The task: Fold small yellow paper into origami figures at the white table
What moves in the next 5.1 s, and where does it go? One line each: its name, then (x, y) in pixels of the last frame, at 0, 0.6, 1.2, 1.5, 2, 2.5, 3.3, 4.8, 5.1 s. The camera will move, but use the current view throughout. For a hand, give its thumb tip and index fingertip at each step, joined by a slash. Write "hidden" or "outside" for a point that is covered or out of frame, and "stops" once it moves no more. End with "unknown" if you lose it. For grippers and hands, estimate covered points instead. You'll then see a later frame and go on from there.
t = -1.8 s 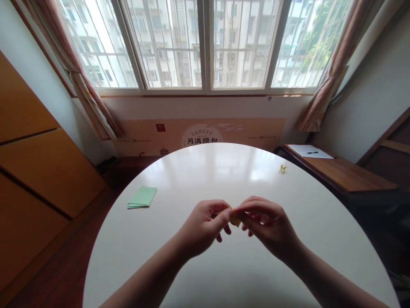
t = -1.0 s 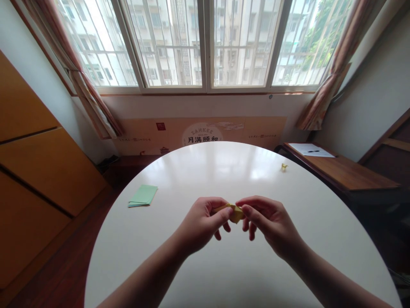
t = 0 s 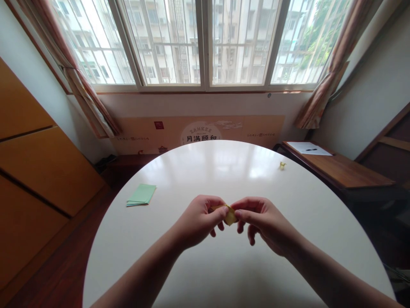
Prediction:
yellow folded origami paper: (229, 215) (228, 220) (228, 221) (228, 222) (229, 206) (229, 209) stops
left hand: (232, 212)/(231, 222) (229, 217)/(226, 227) (233, 212)/(229, 227) (232, 214)/(228, 228) (231, 204)/(230, 207) (231, 207)/(230, 213) (233, 212)/(233, 217) stops
right hand: (234, 215)/(229, 213) (232, 218)/(227, 215) (231, 219)/(227, 216) (231, 220)/(227, 217) (235, 208)/(232, 201) (233, 208)/(229, 211) (234, 206)/(229, 213) (231, 208)/(233, 216) (231, 213)/(234, 218)

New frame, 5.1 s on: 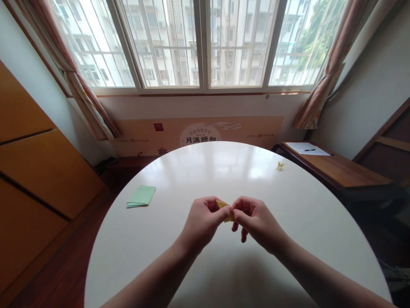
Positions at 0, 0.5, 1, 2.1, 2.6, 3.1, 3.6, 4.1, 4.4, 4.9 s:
yellow folded origami paper: (227, 210) (222, 204) (222, 205) (229, 203) (228, 208) (228, 208) (227, 207) (228, 205) (228, 204) (240, 193)
left hand: (233, 209)/(231, 215) (226, 201)/(225, 208) (227, 201)/(226, 208) (233, 205)/(232, 211) (231, 208)/(229, 216) (231, 209)/(230, 216) (229, 204)/(229, 211) (229, 203)/(228, 210) (227, 200)/(227, 209) (225, 184)/(226, 191)
right hand: (230, 213)/(232, 217) (234, 215)/(232, 217) (228, 207)/(227, 214) (232, 202)/(232, 210) (229, 206)/(229, 211) (229, 209)/(230, 215) (228, 209)/(228, 211) (228, 207)/(228, 211) (227, 204)/(228, 209) (242, 193)/(243, 197)

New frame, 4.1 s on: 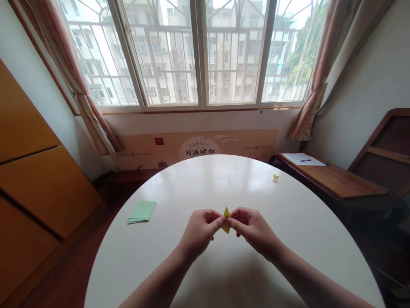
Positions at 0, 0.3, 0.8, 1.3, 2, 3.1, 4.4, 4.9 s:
yellow folded origami paper: (227, 219) (227, 218) (238, 207) (239, 219) (235, 220) (228, 219) (232, 213) (233, 213)
left hand: (227, 217)/(227, 224) (226, 214)/(226, 222) (223, 199)/(225, 205) (230, 220)/(234, 217) (229, 210)/(229, 212) (232, 219)/(229, 225) (235, 217)/(236, 223) (236, 219)/(238, 223)
right hand: (226, 221)/(227, 225) (225, 218)/(227, 223) (239, 207)/(240, 211) (236, 217)/(239, 222) (237, 223)/(231, 205) (234, 228)/(234, 229) (232, 219)/(234, 214) (234, 214)/(237, 222)

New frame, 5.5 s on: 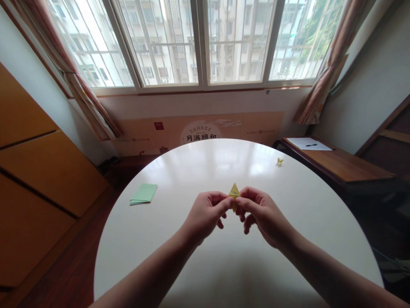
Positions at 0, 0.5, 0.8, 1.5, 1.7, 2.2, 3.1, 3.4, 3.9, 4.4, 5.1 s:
left hand: (236, 199)/(237, 208) (236, 199)/(236, 210) (237, 203)/(234, 209) (237, 202)/(230, 212) (237, 200)/(229, 211) (238, 201)/(230, 212) (236, 200)/(233, 212) (234, 199)/(231, 211) (236, 201)/(238, 212) (238, 205)/(237, 217) (240, 203)/(236, 213)

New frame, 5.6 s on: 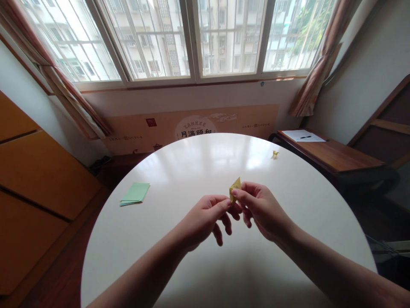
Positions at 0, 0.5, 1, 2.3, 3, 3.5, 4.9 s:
yellow folded origami paper: (234, 191) (234, 190) (236, 190) (240, 184) (238, 202) (227, 206) (232, 209)
left hand: (237, 201)/(242, 216) (235, 204)/(235, 222) (235, 205)/(234, 213) (233, 200)/(231, 204) (219, 200)/(224, 200) (215, 197)/(221, 193) (229, 200)/(230, 201)
right hand: (231, 191)/(235, 202) (231, 191)/(236, 205) (233, 190)/(238, 202) (238, 184)/(242, 198) (244, 204)/(229, 191) (224, 205)/(227, 215) (229, 203)/(220, 210)

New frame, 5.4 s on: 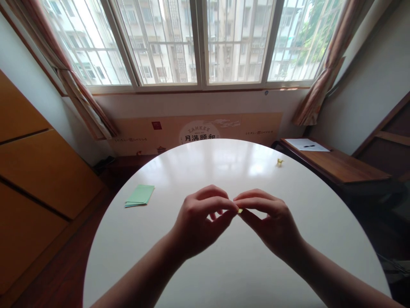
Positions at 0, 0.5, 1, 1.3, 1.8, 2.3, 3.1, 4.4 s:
yellow folded origami paper: (240, 210) (237, 205) (245, 198) (244, 197) (242, 200) (244, 198) (242, 197) (236, 203)
left hand: (233, 210)/(240, 214) (229, 212)/(239, 214) (239, 211)/(241, 227) (246, 216)/(254, 236) (241, 229)/(250, 237) (243, 226)/(251, 237) (245, 210)/(245, 230) (235, 204)/(232, 210)
right hand: (236, 211)/(231, 208) (242, 200)/(241, 221) (241, 201)/(250, 215) (240, 203)/(249, 218) (238, 204)/(248, 221) (241, 202)/(248, 218) (240, 200)/(239, 213) (234, 205)/(237, 219)

